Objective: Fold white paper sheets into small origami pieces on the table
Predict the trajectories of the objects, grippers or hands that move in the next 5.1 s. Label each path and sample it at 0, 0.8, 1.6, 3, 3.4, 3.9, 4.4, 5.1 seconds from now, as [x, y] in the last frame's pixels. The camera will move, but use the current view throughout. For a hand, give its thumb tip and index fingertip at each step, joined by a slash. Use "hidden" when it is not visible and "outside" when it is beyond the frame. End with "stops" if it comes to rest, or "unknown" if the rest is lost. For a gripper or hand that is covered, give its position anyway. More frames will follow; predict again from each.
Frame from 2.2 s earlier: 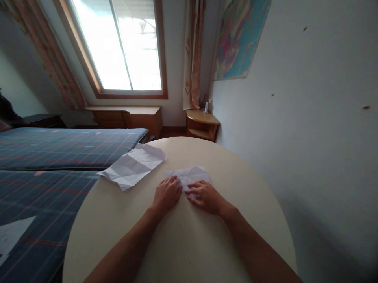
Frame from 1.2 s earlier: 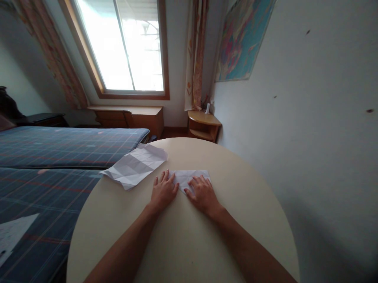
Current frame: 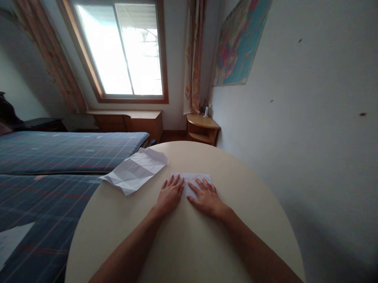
left hand: [182, 188]/[183, 179] [188, 199]/[186, 181] [189, 199]/[188, 183] [186, 197]/[191, 189] [188, 200]/[190, 189] [188, 201]/[190, 190] [188, 202]/[191, 190] [190, 200]/[194, 188]
right hand: [188, 197]/[188, 183] [198, 206]/[193, 191] [191, 206]/[187, 187] [196, 204]/[191, 195] [206, 202]/[202, 194] [206, 185]/[204, 188] [202, 187]/[200, 176] [195, 197]/[194, 183]

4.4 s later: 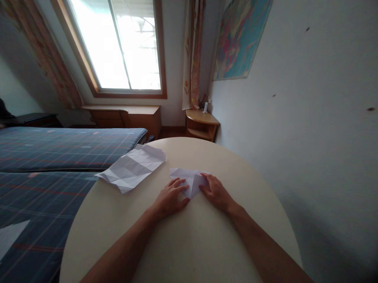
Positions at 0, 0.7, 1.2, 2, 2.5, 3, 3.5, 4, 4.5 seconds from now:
left hand: [186, 200]/[190, 188] [189, 199]/[193, 186] [188, 199]/[193, 188] [189, 199]/[192, 188] [189, 198]/[192, 188] [188, 197]/[191, 187] [186, 192]/[191, 187] [189, 198]/[191, 188] [189, 200]/[193, 196]
right hand: [201, 185]/[200, 174] [194, 195]/[193, 180] [204, 185]/[202, 176] [211, 181]/[209, 170] [198, 193]/[197, 180] [195, 197]/[192, 184] [193, 194]/[193, 181] [203, 185]/[206, 175] [199, 194]/[189, 185]

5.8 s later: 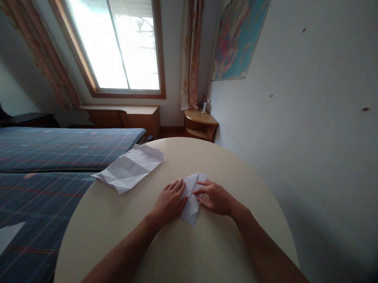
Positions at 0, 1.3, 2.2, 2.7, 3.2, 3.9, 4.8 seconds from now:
left hand: [187, 197]/[187, 185] [190, 206]/[192, 191] [186, 207]/[190, 191] [181, 201]/[187, 199] [179, 193]/[184, 189] [177, 194]/[186, 188] [177, 193]/[185, 191]
right hand: [198, 199]/[191, 195] [190, 213]/[188, 185] [190, 207]/[188, 184] [193, 199]/[191, 197] [196, 191]/[195, 192] [199, 189]/[193, 184] [187, 206]/[181, 191]

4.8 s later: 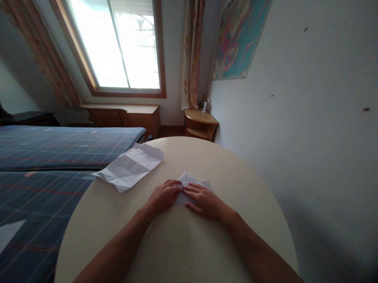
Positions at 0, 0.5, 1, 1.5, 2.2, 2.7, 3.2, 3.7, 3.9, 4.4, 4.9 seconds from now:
left hand: [177, 192]/[185, 190] [185, 194]/[193, 184] [187, 199]/[188, 184] [185, 198]/[187, 185] [185, 198]/[188, 185] [185, 196]/[188, 185] [179, 191]/[182, 182] [178, 191]/[187, 189] [179, 192]/[187, 190] [186, 198]/[190, 194] [181, 197]/[189, 194]
right hand: [187, 205]/[181, 190] [187, 203]/[185, 183] [190, 201]/[188, 184] [194, 196]/[193, 181] [192, 196]/[191, 181] [194, 195]/[193, 182] [191, 201]/[187, 196] [201, 187]/[195, 181] [201, 186]/[195, 182] [199, 188]/[195, 187] [200, 192]/[197, 191]

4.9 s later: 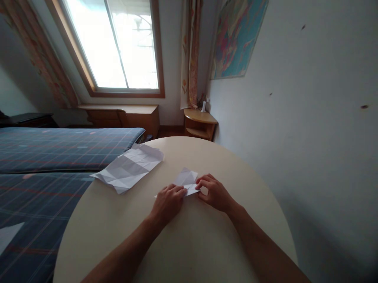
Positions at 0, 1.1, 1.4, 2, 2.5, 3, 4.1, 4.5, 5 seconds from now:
small folded white paper: [185, 185] [189, 178] [190, 179] [189, 186] [190, 188] [190, 189] [193, 188] stops
left hand: [181, 197]/[188, 194] [176, 181]/[177, 181] [173, 179]/[172, 174] [175, 186]/[172, 178] [174, 188]/[173, 179] [175, 188]/[174, 179] [175, 187]/[178, 186] [177, 188]/[179, 191] [179, 191]/[184, 191]
right hand: [199, 192]/[196, 191] [202, 178]/[202, 179] [204, 177]/[205, 171] [205, 181]/[204, 173] [205, 182]/[204, 175] [183, 198]/[183, 182] [186, 198]/[186, 182] unknown

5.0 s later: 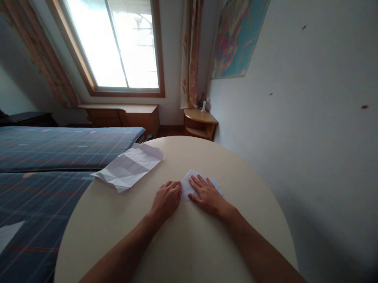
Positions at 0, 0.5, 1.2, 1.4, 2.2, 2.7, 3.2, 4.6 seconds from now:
small folded white paper: [195, 187] [197, 185] [198, 184] [198, 184] [198, 184] [197, 184] [194, 184] [191, 180]
left hand: [180, 191]/[184, 190] [187, 200]/[191, 188] [190, 204]/[190, 190] [191, 204]/[190, 190] [190, 204]/[190, 190] [190, 205]/[190, 190] [190, 204]/[188, 189] [181, 190]/[183, 189]
right hand: [188, 195]/[188, 180] [190, 193]/[190, 179] [212, 180]/[213, 177] [213, 180]/[216, 177] [212, 181]/[215, 176] [212, 181]/[210, 180] [204, 184]/[206, 179] [202, 188]/[199, 180]

